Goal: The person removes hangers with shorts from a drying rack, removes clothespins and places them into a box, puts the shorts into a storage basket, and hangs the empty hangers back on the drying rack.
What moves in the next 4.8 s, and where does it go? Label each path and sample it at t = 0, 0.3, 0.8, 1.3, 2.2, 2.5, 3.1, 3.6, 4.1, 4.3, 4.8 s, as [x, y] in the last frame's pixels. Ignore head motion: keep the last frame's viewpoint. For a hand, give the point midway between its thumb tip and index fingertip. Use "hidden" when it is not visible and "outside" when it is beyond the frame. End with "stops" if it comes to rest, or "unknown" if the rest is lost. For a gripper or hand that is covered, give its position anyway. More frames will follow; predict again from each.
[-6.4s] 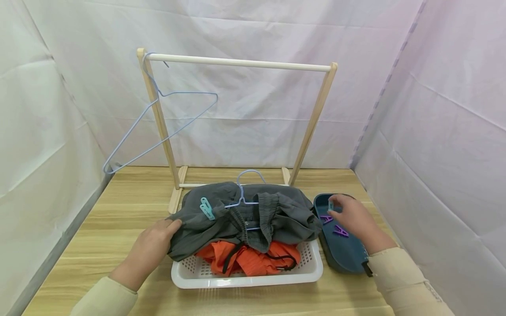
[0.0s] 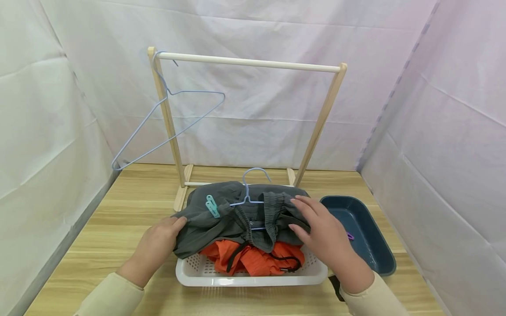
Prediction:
right hand: [292, 216] [279, 216] [257, 220] [232, 216] [210, 209] stops

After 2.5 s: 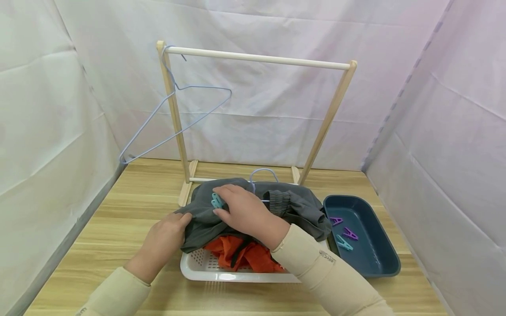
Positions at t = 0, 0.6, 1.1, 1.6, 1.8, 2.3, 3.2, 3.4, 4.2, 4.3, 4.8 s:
teal clothespin: [217, 202] [216, 199] [216, 201] [218, 206] [219, 206] [218, 204] [222, 199] [223, 196] [237, 201] [240, 203] [254, 210]
right hand: [213, 203] [211, 199] [211, 204] [213, 205] [213, 205] [214, 202] [218, 196] [221, 195] [236, 205] [238, 207] [253, 214]

